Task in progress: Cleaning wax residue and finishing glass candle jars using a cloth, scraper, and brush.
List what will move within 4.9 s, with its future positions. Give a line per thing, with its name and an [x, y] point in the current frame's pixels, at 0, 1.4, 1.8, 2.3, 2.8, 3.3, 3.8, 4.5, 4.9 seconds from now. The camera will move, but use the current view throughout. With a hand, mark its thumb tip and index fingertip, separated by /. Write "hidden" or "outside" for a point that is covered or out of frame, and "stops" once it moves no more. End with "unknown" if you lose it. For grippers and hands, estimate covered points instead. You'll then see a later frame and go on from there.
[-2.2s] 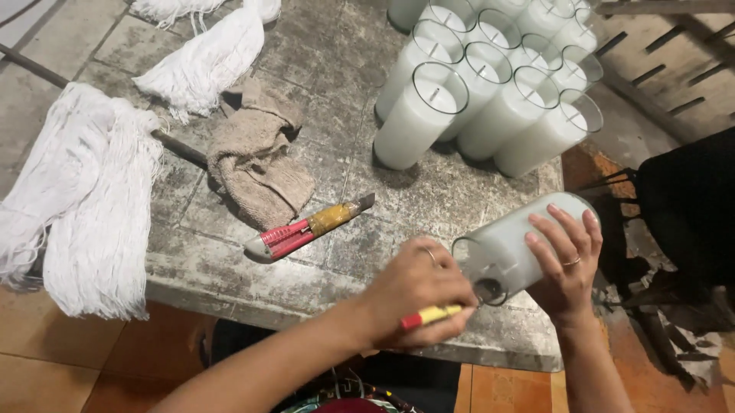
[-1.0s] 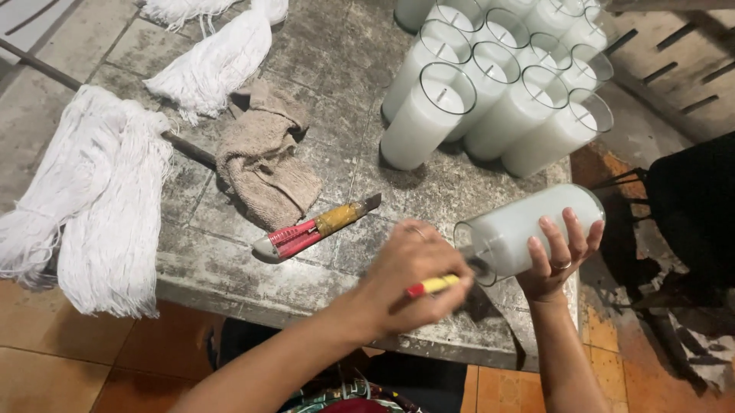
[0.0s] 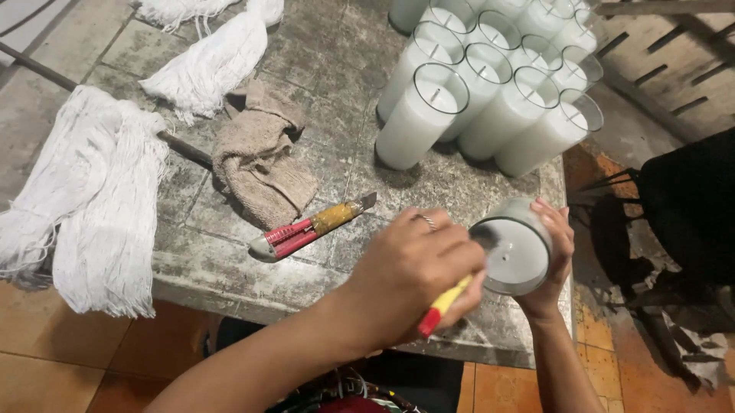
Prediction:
white candle in glass jar: [513, 244] [521, 239] [518, 238] [507, 256] [510, 256] [516, 249] [517, 254] [531, 241] [534, 245]
yellow and red brush: [450, 296] [418, 281] [404, 254] [408, 244] [425, 240] [458, 232] [494, 266] [449, 250] [445, 238]
left hand: [476, 273]/[473, 268] [435, 276]/[440, 268] [425, 257]/[418, 260] [437, 244]/[432, 238] [456, 246]/[447, 245] [498, 235]/[502, 228] [535, 259]/[515, 258] [480, 255]/[462, 264] [471, 235]/[455, 251]
right hand: [493, 252]/[546, 226] [509, 238]/[524, 241] [506, 235]/[547, 224] [482, 284]/[516, 242] [552, 280]/[549, 282] [482, 271]/[539, 234] [491, 287]/[548, 236] [513, 236]/[548, 243] [532, 232]/[572, 232]

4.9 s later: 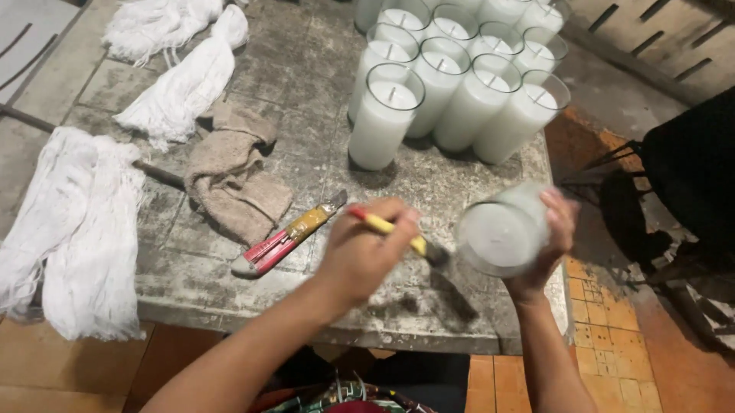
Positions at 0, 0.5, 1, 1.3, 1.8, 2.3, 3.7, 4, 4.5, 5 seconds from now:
white candle in glass jar: [505, 232] [498, 247] [486, 253] [491, 281] [501, 289] [517, 277] [491, 292] [486, 296] [490, 292] [507, 278]
yellow and red brush: [400, 235] [371, 217] [431, 213] [482, 243] [436, 233] [405, 226] stops
red utility knife with yellow tape: [288, 236] [288, 236] [288, 236] [288, 236] [288, 236] [288, 236] [488, 190] [485, 195] [463, 202] [410, 175]
left hand: [420, 229]/[412, 247] [402, 205]/[396, 221] [470, 225]/[470, 212] [499, 249]/[500, 242] [481, 270]/[482, 263] [379, 235]/[373, 243] [516, 232]/[520, 247] [516, 239]/[517, 253] [503, 255]/[495, 259] [507, 237]/[461, 226]
right hand: [501, 219]/[537, 215] [496, 290]/[507, 211] [448, 291]/[496, 221] [473, 336]/[478, 246] [493, 329]/[492, 247] [502, 324]/[517, 253] [466, 320]/[502, 245] [466, 320]/[502, 244] [458, 314]/[510, 255] [477, 307]/[539, 269]

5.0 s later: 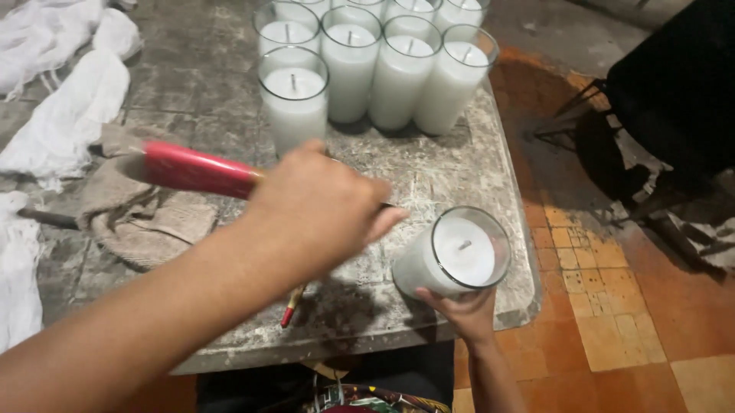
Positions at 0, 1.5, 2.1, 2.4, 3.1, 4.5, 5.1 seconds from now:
white candle in glass jar: [450, 255] [440, 253] [436, 251] [433, 266] [429, 263] [378, 238] [378, 222]
yellow and red brush: [294, 301] [294, 301] [294, 301] [294, 301] [294, 301] [295, 316] [272, 331]
red utility knife with yellow tape: [250, 181] [235, 225] [264, 238] [330, 204] [194, 226] [202, 246] [202, 246]
left hand: [408, 223]/[362, 218] [328, 236]/[353, 228] [372, 246]/[407, 208] [407, 241]/[408, 241] [251, 231]/[297, 199] [327, 309]/[320, 297] [298, 310]/[293, 311]
right hand: [420, 292]/[483, 239] [399, 280]/[453, 242] [405, 297]/[450, 220] [400, 303]/[448, 227] [430, 290]/[448, 238] [385, 251]/[402, 219] [400, 219]/[403, 210]

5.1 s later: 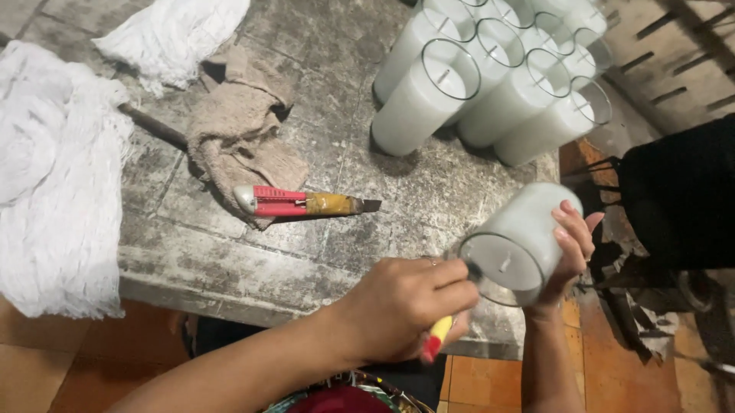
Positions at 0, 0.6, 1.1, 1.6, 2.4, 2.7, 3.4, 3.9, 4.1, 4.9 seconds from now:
white candle in glass jar: [519, 243] [520, 229] [513, 222] [552, 239] [518, 272] [513, 266] [525, 270] stops
yellow and red brush: [446, 321] [429, 284] [427, 286] [426, 296] [378, 260] stops
red utility knife with yellow tape: [305, 203] [305, 203] [305, 203] [305, 203] [321, 195] [369, 189] [548, 166] [541, 163] [542, 161] [536, 167]
left hand: [468, 309]/[468, 309] [440, 267]/[443, 269] [436, 285]/[457, 276] [424, 295]/[452, 288] [335, 210]/[350, 190] [409, 215]/[428, 184] [528, 210]/[547, 213] [520, 210]/[540, 213] [521, 206]/[546, 211] [516, 204]/[540, 210]
right hand: [546, 248]/[555, 241] [520, 223]/[533, 225] [511, 213]/[528, 226] [526, 223]/[593, 237] [498, 322]/[538, 256] [482, 305]/[529, 257] [508, 308]/[536, 229] stops

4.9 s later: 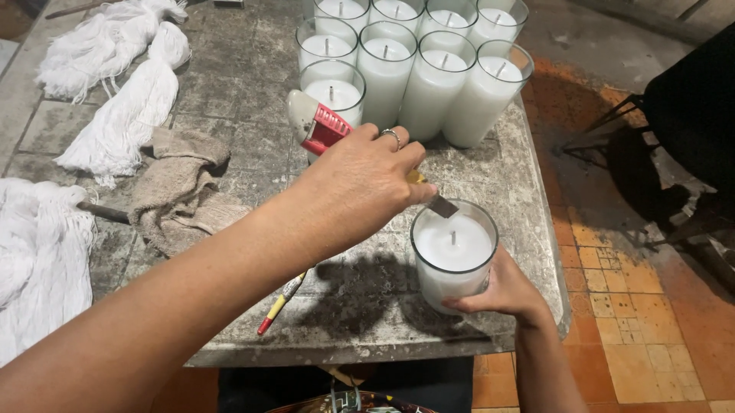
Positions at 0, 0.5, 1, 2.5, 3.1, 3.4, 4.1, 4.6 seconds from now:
white candle in glass jar: [454, 257] [464, 263] [469, 257] [456, 245] [457, 243] [455, 239] [451, 239] [454, 230]
red utility knife with yellow tape: [373, 157] [313, 132] [393, 178] [395, 194] [448, 170] [452, 155] [267, 274] [154, 347]
left hand: [392, 194]/[423, 193] [378, 161]/[421, 138] [386, 192]/[393, 172] [414, 184]/[420, 192] [452, 178]/[439, 189] [452, 170]/[456, 169] [336, 215]/[341, 183] [182, 234]/[189, 207]
right hand: [444, 303]/[457, 211] [452, 313]/[469, 240] [493, 298]/[486, 210] [416, 285]/[497, 253] [420, 281]/[454, 245] [417, 278]/[450, 245] [433, 278]/[454, 238] [431, 266]/[456, 228]

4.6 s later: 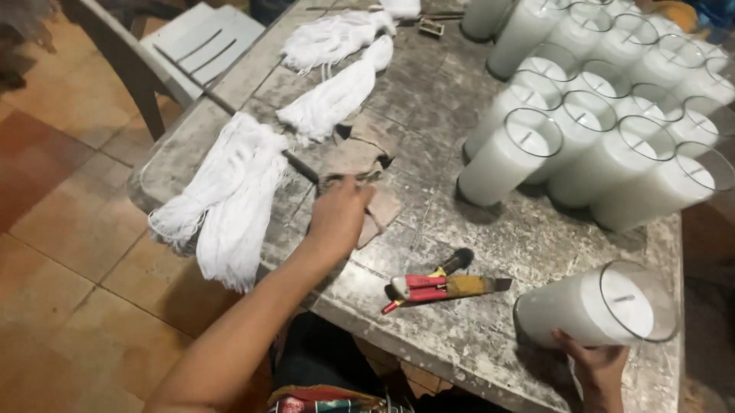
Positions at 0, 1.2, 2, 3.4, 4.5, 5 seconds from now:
white candle in glass jar: [591, 307] [485, 274] [509, 250] [473, 221] [494, 320] [553, 313]
beige cloth: [358, 178] [383, 203] [399, 202] [393, 190] [376, 183] [446, 232]
left hand: [354, 209]/[370, 190] [450, 237]/[434, 241] [441, 250]/[461, 223] [432, 243]/[416, 161] [497, 250]/[595, 223] [512, 235]/[566, 169]
right hand: [554, 332]/[592, 306] [462, 313]/[518, 256] [485, 266]/[546, 244] [464, 266]/[500, 190] [486, 370]/[494, 286] [514, 355]/[578, 291]

